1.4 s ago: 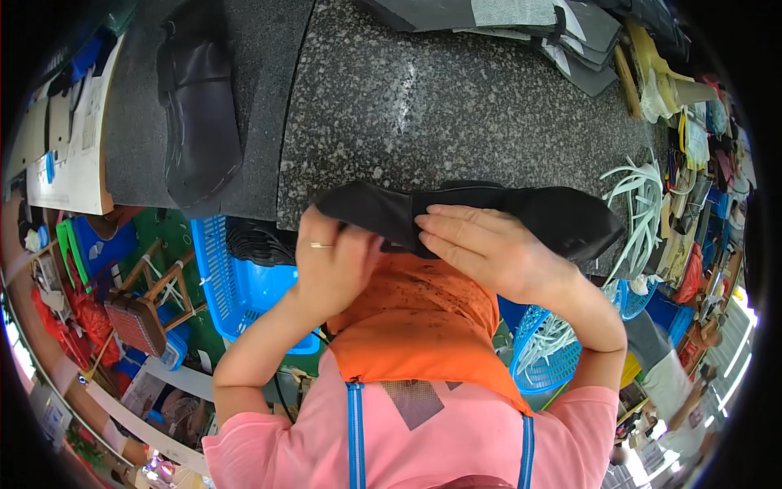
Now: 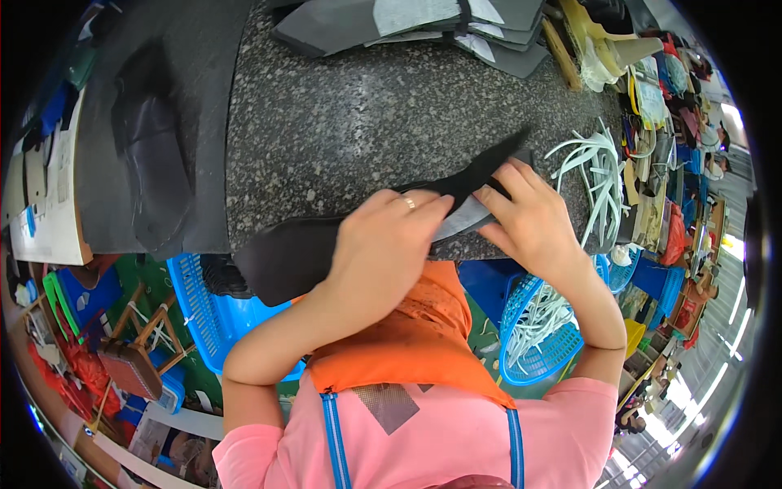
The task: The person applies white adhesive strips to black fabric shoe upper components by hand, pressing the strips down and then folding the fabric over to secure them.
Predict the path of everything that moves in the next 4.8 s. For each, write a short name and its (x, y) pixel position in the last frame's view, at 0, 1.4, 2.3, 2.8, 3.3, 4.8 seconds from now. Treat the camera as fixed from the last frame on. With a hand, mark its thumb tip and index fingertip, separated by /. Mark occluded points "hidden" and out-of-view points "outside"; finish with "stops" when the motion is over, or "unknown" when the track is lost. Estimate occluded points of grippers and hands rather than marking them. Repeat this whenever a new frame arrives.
black fabric shoe upper: (397, 220) (403, 211) (401, 204) (405, 204) (369, 181) (166, 143)
black fabric shoe upper: (397, 15) (397, 15) (397, 15) (397, 15) (397, 15) (383, 181)
left hand: (417, 230)/(434, 195) (402, 222)/(404, 208) (381, 241)/(399, 226) (381, 237)/(399, 224) (388, 252)/(374, 166) (378, 258)/(412, 207)
right hand: (486, 223)/(477, 188) (420, 231)/(418, 209) (430, 241)/(422, 225) (441, 259)/(429, 251) (421, 234)/(421, 229) (569, 189)/(591, 157)

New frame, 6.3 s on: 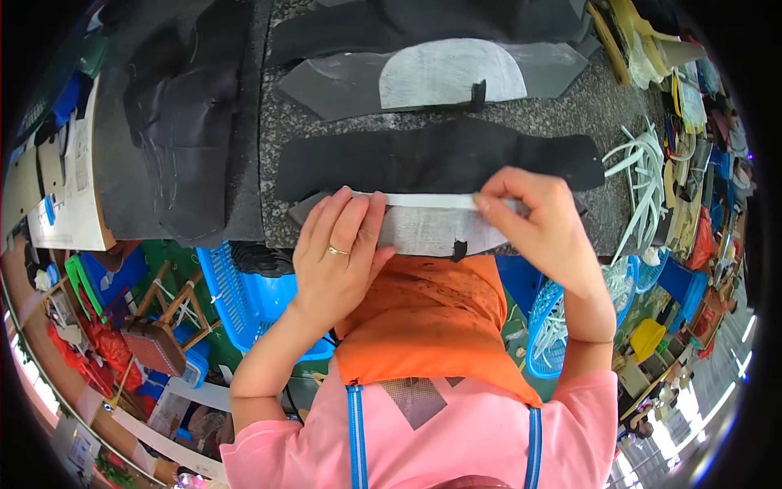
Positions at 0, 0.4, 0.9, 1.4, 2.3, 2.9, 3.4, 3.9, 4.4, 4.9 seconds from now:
black fabric shoe upper: (434, 186) (442, 185) (451, 190) (422, 202) (437, 223) (471, 215) (481, 198) (488, 213) (469, 209) (563, 230)
white adhesive strip: (428, 200) (452, 197) (439, 198) (416, 200) (544, 202) hidden hidden hidden hidden hidden
left hand: (384, 244)/(382, 198) (444, 254)/(464, 209) (437, 250)/(443, 228) (370, 240)/(379, 220) (405, 271)/(410, 210) (465, 244)/(490, 212) (485, 217)/(502, 191) (447, 237)/(460, 205) (438, 258)/(453, 231) (457, 244)/(398, 117)
right hand: (484, 204)/(488, 200) (530, 205)/(531, 203) (551, 180)/(579, 169) (441, 204)/(436, 169) (443, 278)/(439, 253) (534, 214)/(538, 170) (549, 170)/(554, 147) (513, 232)/(522, 179) (485, 243)/(486, 229) (530, 224)/(529, 206)

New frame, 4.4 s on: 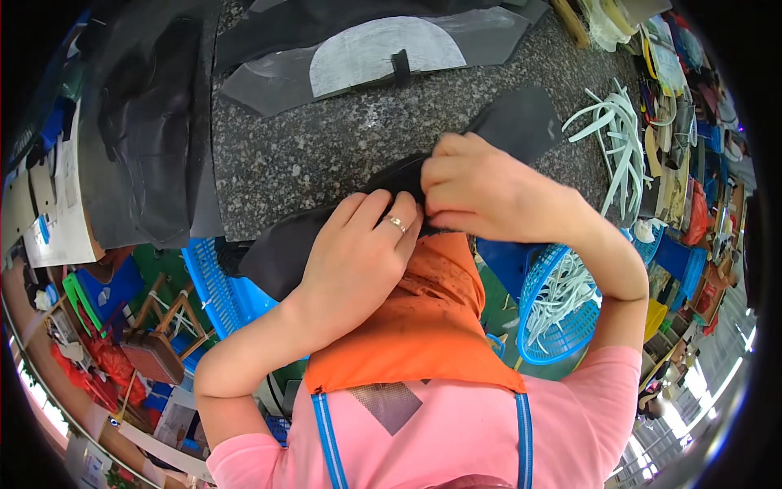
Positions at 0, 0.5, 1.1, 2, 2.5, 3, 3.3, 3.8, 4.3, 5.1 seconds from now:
black fabric shoe upper: (403, 186) (435, 171) (149, 123) stops
black fabric shoe upper: (379, 31) (379, 31) (380, 84) (393, 163) (393, 163) (393, 163) (393, 163) (393, 163) (393, 163) (383, 172)
white adhesive strip: hidden hidden hidden (483, 173) (482, 174) (491, 182) (511, 196) (441, 193) (414, 187) (378, 179)
white adhesive strip: hidden hidden hidden (559, 194) (575, 200) (564, 202) (554, 185) (574, 173) (573, 149) (573, 149)
left hand: (394, 243)/(406, 214) (380, 220)/(288, 103) (371, 161)/(394, 101) (387, 221)/(383, 215) (350, 198)/(354, 195) (370, 217)/(374, 215) (426, 274)/(431, 276) (427, 277)/(433, 265) (351, 269)/(347, 260) (325, 228)/(332, 183)
right hand: (440, 223)/(440, 208) (473, 194)/(470, 175) (534, 120)/(530, 94) (538, 127)/(553, 121) (588, 152)/(571, 153) (574, 143)/(560, 141) (569, 119)/(566, 124) (543, 161)/(575, 99) (363, 281)/(349, 218) (426, 182)/(444, 187)

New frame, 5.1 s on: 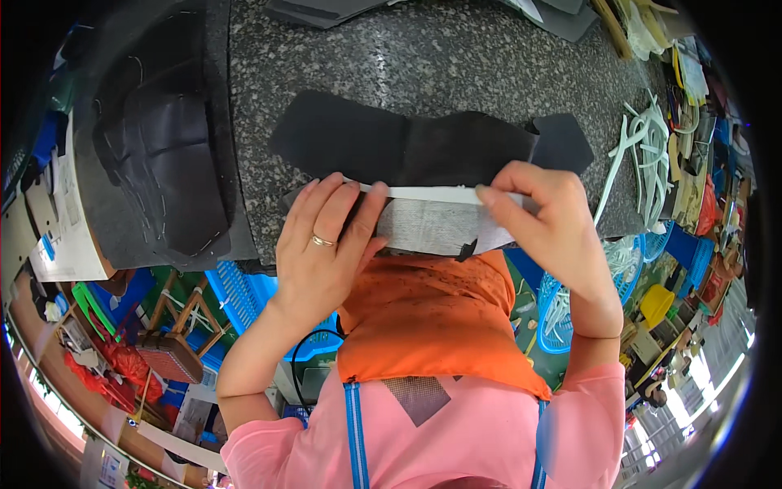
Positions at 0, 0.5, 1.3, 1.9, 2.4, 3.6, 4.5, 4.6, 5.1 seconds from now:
black fabric shoe upper: (428, 181) (436, 180) (430, 176) (429, 219) (451, 210) (443, 203) (441, 207) (444, 205) (466, 199)
white adhesive strip: (428, 193) (455, 191) (437, 190) (555, 176) hidden hidden hidden hidden hidden
left hand: (366, 239)/(378, 195) (453, 255)/(479, 210) (419, 248)/(425, 229) (339, 239)/(348, 196) (426, 250)/(431, 196) (478, 237)/(497, 214) (427, 261)/(448, 233) (423, 252)/(450, 231) (435, 249)/(446, 187)
right hand: (480, 201)/(495, 204) (538, 207)/(542, 204) (447, 168)/(457, 110) (445, 264)/(427, 244) (495, 269)/(486, 233) (545, 207)/(561, 170) (474, 235)/(471, 228) (475, 243)/(473, 235) (490, 244)/(501, 230)

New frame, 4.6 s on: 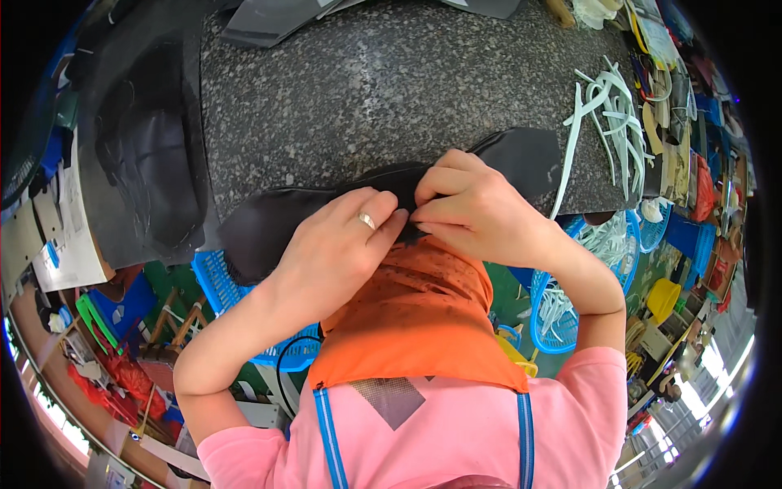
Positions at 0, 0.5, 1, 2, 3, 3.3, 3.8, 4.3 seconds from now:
black fabric shoe upper: (397, 196) (400, 180) (138, 149) (149, 150) stops
black fabric shoe upper: (299, 12) (299, 12) (299, 12) (299, 12) (379, 169) (387, 163) (376, 167) (387, 203)
white adhesive strip: (571, 153) (571, 153) (568, 145) (365, 230) (401, 177) (420, 174) (386, 174) hidden
left hand: (376, 240)/(399, 217) (370, 228)/(358, 161) (166, 108)/(126, 76) (341, 233)/(335, 228) (404, 241)/(414, 194) (427, 236)/(452, 180) (398, 222)/(404, 205) (327, 237)/(321, 209)
right hand: (428, 228)/(424, 219) (435, 222)/(439, 204) (538, 220)/(531, 173) (408, 237)/(427, 223) (484, 192)/(493, 189) (483, 174)/(506, 179) (457, 154)/(465, 94) (407, 247)/(384, 225)

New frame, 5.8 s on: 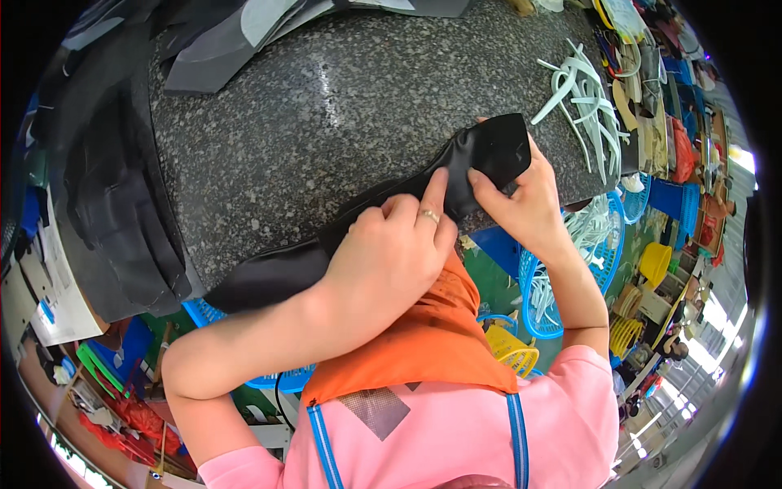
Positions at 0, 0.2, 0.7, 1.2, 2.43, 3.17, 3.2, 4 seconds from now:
black fabric shoe upper: (379, 214) (375, 203) (380, 218) (381, 213) (124, 217) stops
black fabric shoe upper: (257, 24) (257, 24) (257, 24) (257, 24) outside (356, 175) (352, 175) (336, 176)
white adhesive strip: hidden hidden hidden hidden (533, 102) (470, 171) (442, 197) (350, 197)
left hand: (405, 245)/(419, 220) (412, 223)/(429, 203) (364, 245)/(363, 216) (371, 267)/(382, 240) (314, 3)/outside (355, 267)/(359, 225) (361, 271)/(359, 229) (311, 247)/(296, 212)
right hand: (475, 176)/(473, 153) (491, 161)/(493, 132) (449, 217)/(451, 165) (421, 245)/(416, 239) (522, 117)/(525, 112) (465, 184)/(475, 179) (448, 208)/(458, 201) (387, 185)/(403, 178)

